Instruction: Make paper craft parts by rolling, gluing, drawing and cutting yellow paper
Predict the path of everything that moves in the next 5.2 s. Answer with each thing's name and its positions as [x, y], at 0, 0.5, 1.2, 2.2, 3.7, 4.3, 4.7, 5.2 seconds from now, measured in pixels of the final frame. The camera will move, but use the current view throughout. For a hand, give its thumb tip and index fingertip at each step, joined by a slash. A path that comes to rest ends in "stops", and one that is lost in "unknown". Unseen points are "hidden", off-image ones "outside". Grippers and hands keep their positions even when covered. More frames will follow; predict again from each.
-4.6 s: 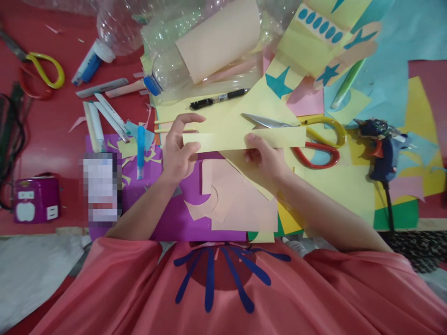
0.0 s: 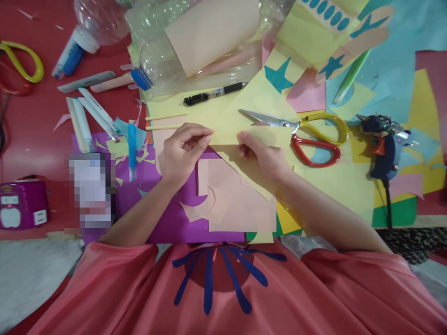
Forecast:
yellow paper strip: [241, 136] [241, 135] [239, 135] [234, 144] [225, 141] stops
left hand: [214, 136]/[214, 137] [212, 138]/[208, 121] [215, 145]/[204, 108] [218, 137]/[215, 148] [223, 145]/[216, 129] [218, 140]/[215, 133] stops
right hand: [237, 134]/[246, 145] [238, 132]/[244, 146] [236, 136]/[242, 148] [236, 145]/[234, 143] [236, 136]/[242, 147] [235, 136]/[243, 146] [239, 134]/[245, 142] [237, 136]/[247, 143]

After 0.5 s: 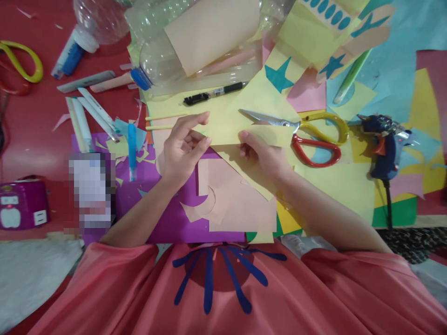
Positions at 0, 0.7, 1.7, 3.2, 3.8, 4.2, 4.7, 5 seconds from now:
yellow paper strip: [241, 135] [239, 135] [234, 144] [226, 141] stops
left hand: [212, 138]/[208, 121] [215, 145]/[204, 108] [218, 137]/[215, 148] [223, 145]/[216, 129] [218, 139]/[215, 132] stops
right hand: [238, 132]/[244, 146] [236, 136]/[242, 148] [236, 145]/[234, 143] [236, 136]/[242, 147] [235, 136]/[243, 145] [239, 134]/[246, 142] stops

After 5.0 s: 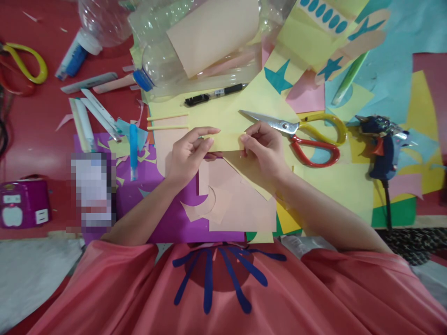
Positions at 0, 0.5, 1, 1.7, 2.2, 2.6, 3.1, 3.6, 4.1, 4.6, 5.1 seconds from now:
yellow paper strip: [226, 142] [223, 139] [223, 140] [225, 141] [225, 139] [224, 140] [220, 144] [222, 157] [225, 165] [224, 161] [225, 161]
left hand: [216, 139]/[218, 133] [213, 135]/[215, 131] [215, 136]/[212, 135] [216, 137]/[212, 140] [215, 137]/[210, 142] [214, 134]/[207, 137] [221, 155]/[223, 156] [223, 160]/[213, 169] [225, 167]/[220, 174] [235, 163]/[234, 172] [232, 156]/[230, 175]
right hand: [237, 135]/[246, 143] [237, 135]/[241, 145] [231, 141]/[241, 145] [234, 139]/[244, 143] [238, 134]/[247, 139] [239, 137]/[244, 141] [229, 166]/[229, 172] [231, 155]/[231, 153] [231, 162]/[233, 163] [229, 155]/[234, 158] [229, 151]/[234, 157]

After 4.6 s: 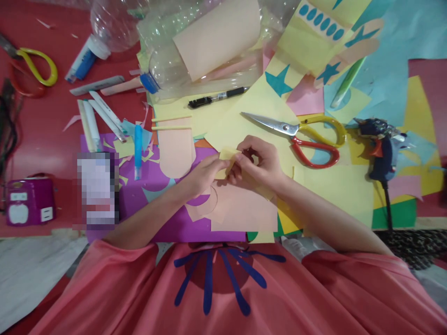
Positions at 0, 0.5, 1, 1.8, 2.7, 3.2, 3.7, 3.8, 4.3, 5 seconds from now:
scissors with red and yellow handles: [295, 130] [295, 130] [295, 130] [299, 130] [291, 186] [288, 184] [286, 184] [285, 183] [286, 186] [279, 184]
left hand: [237, 163]/[236, 172] [233, 157]/[232, 175] [232, 148]/[234, 172] [232, 155]/[235, 169] [234, 155]/[240, 170] [236, 158]/[241, 172] [235, 157]/[241, 172] stops
right hand: [232, 155]/[236, 158] [232, 151]/[236, 157] [305, 105]/[283, 152] [305, 141]/[300, 121] [279, 199]/[270, 192] [282, 193]/[272, 192] [280, 191]/[272, 191] [283, 194]/[270, 190] [287, 197]/[265, 191] [282, 193]/[260, 192]

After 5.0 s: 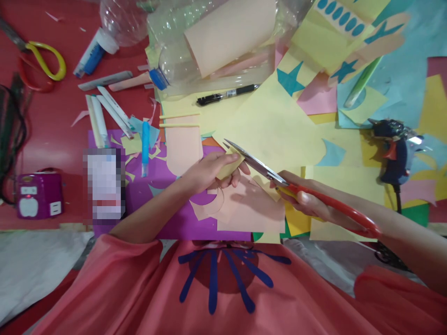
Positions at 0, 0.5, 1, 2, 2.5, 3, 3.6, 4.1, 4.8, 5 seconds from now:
scissors with red and yellow handles: [289, 185] [289, 185] [289, 186] [313, 124] stops
yellow paper strip: [230, 163] [229, 164] [229, 165] [229, 157] [231, 155] [241, 149] [245, 141] [244, 147] [230, 155] [229, 154]
left hand: [242, 154]/[248, 175] [240, 154]/[247, 176] [239, 151]/[247, 175] [239, 149]/[247, 153] [243, 155]/[239, 147] unknown
right hand: [293, 194]/[268, 192] [295, 195]/[269, 193] [291, 197]/[272, 193] [312, 132]/[309, 122] [239, 148]/[242, 144] [252, 139]/[253, 144] [256, 135]/[259, 141] [256, 149]/[256, 152] [242, 165]/[240, 167] [281, 134]/[276, 131]

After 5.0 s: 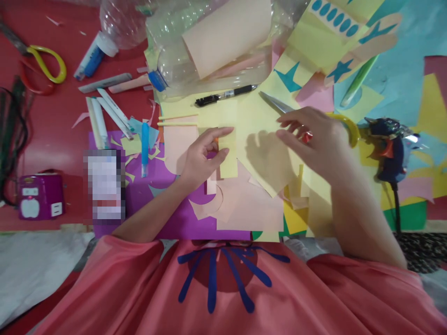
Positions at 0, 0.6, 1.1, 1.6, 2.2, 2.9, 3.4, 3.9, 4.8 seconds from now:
scissors with red and yellow handles: [307, 123] [308, 123] [323, 143] [295, 154] [292, 152] [293, 153] [293, 152] [316, 122] [314, 120]
yellow paper strip: [228, 154] [230, 154] [231, 156] [233, 160] [233, 159] [232, 159] [230, 160] [229, 160] [253, 142]
small yellow paper piece: hidden hidden hidden hidden hidden hidden hidden [223, 112] [220, 125]
left hand: [231, 150]/[233, 133] [236, 155]/[234, 126] [236, 159]/[237, 126] [237, 162]/[242, 131] [236, 163]/[242, 131] [238, 161]/[242, 130] [237, 157]/[238, 126] [234, 155]/[231, 118] [222, 139]/[224, 125]
right hand: [278, 134]/[273, 131] [313, 141]/[308, 120] [312, 163]/[308, 142] [281, 167]/[280, 155] [277, 163]/[276, 154] [278, 166]/[280, 157] [282, 164]/[282, 154] [316, 136]/[316, 119] [255, 130]/[256, 135]

